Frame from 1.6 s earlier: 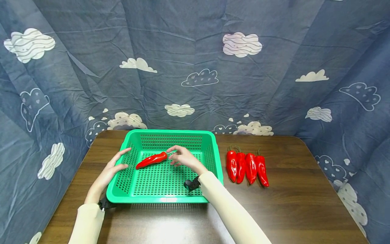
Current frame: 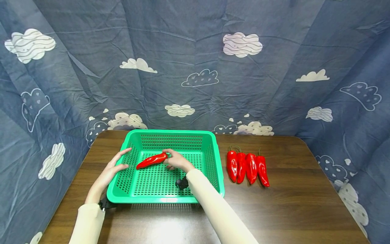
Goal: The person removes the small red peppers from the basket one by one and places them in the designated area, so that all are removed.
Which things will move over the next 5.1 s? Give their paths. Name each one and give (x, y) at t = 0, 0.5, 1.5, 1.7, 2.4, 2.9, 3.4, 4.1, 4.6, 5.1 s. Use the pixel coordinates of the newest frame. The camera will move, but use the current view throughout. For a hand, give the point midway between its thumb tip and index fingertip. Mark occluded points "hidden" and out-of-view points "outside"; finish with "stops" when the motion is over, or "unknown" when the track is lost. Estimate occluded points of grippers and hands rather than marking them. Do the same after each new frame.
small red pepper: (152, 161) (152, 161) (153, 163) (153, 164) (161, 171) (165, 171) (165, 171) (168, 168) (172, 165) (179, 162)
right hand: (169, 156) (169, 156) (170, 158) (171, 159) (173, 158) (172, 159) (172, 158) (171, 155) (175, 151) (183, 148)

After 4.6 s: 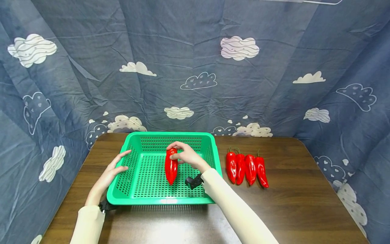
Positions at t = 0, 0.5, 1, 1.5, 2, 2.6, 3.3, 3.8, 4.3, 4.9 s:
small red pepper: (171, 167) (178, 164) (189, 162) (198, 161) (210, 160) (221, 160) (237, 162) (249, 166) (259, 168) (268, 170)
right hand: (175, 153) (182, 149) (192, 147) (202, 146) (214, 145) (225, 145) (241, 147) (252, 150) (262, 152) (271, 155)

